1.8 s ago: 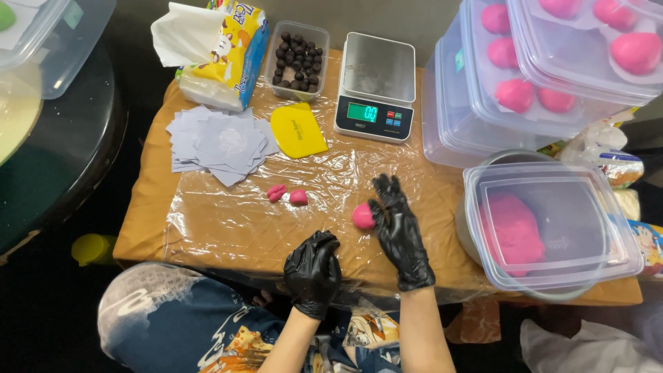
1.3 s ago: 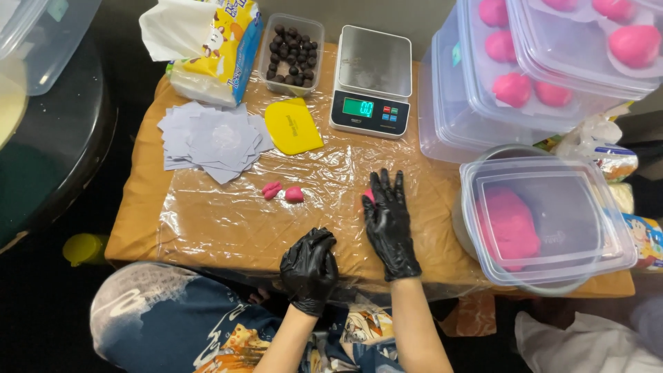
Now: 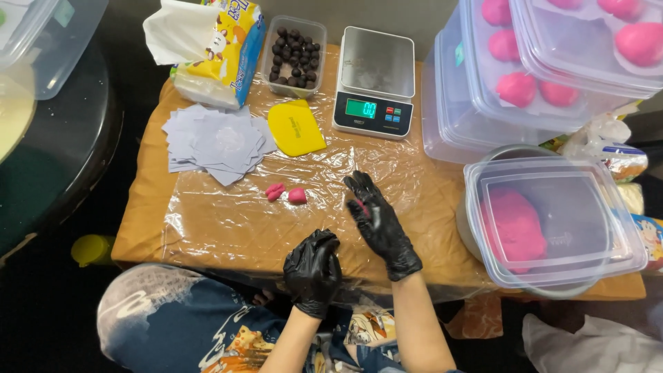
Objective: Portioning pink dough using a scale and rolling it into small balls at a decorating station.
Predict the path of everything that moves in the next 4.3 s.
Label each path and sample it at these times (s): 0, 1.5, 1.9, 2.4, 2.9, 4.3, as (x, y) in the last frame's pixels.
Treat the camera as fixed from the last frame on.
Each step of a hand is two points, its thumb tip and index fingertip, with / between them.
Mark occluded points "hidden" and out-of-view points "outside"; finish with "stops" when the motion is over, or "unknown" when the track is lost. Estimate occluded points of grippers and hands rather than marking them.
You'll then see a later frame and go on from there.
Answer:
right hand: (355, 204)/(358, 177) (342, 215)/(347, 188) (369, 216)/(369, 192) (368, 208)/(374, 190) (363, 205)/(376, 187) (365, 203)/(368, 184)

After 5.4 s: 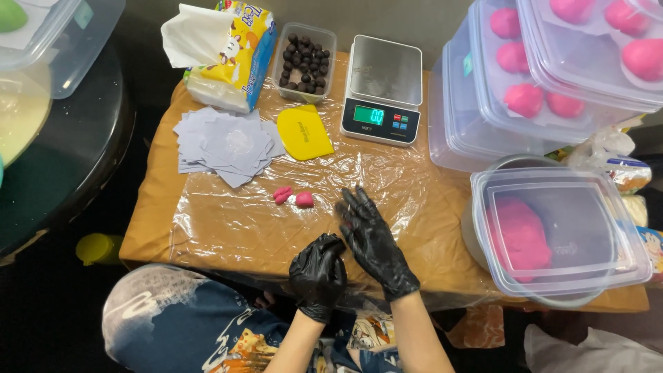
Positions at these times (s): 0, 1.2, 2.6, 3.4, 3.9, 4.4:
right hand: (348, 223)/(343, 198) (361, 234)/(371, 205) (353, 233)/(355, 206) (385, 189)/(384, 170) (351, 221)/(355, 195) (356, 221)/(362, 200)

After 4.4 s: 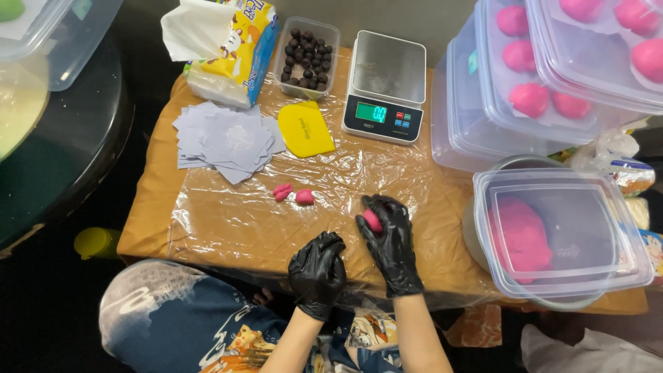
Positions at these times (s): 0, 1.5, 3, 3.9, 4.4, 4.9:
right hand: (357, 219)/(363, 197) (369, 229)/(376, 204) (363, 221)/(370, 196) (366, 222)/(373, 194) (366, 227)/(373, 202) (351, 230)/(364, 204)

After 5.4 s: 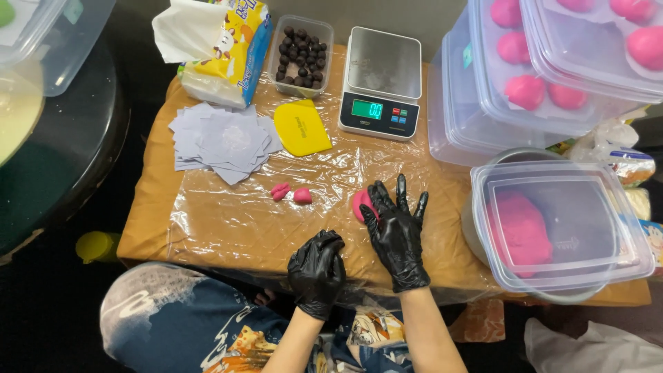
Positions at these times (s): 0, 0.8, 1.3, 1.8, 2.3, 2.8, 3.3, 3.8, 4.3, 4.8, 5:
right hand: (361, 208)/(368, 184) (366, 232)/(372, 202) (369, 231)/(379, 200) (359, 241)/(371, 211) (342, 229)/(352, 196) (359, 209)/(363, 183) (369, 217)/(373, 190) (365, 240)/(372, 208) (368, 224)/(383, 195) (365, 213)/(376, 186) (358, 207)/(371, 179)

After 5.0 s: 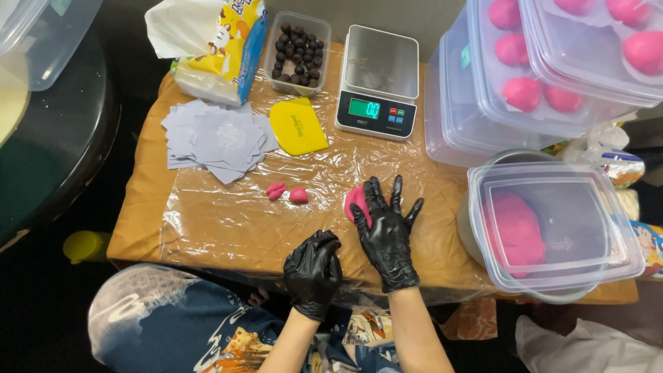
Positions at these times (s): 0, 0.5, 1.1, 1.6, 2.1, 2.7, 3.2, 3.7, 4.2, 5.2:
right hand: (356, 208)/(369, 180) (344, 209)/(354, 180) (342, 244)/(351, 209) (359, 246)/(370, 213) (350, 252)/(365, 216) (364, 239)/(378, 208) (357, 224)/(370, 193) (343, 211)/(353, 179) (336, 217)/(345, 187) (363, 241)/(371, 210)

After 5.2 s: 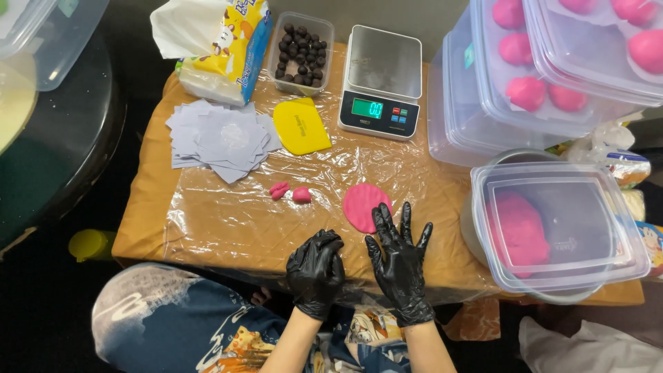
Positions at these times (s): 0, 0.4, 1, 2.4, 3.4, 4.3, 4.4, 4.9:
right hand: (366, 239)/(374, 209) (364, 247)/(377, 214) (349, 245)/(355, 211) (364, 247)/(372, 216) (356, 211)/(377, 179) (358, 211)/(372, 178) (362, 214)/(377, 182) (363, 236)/(382, 204)

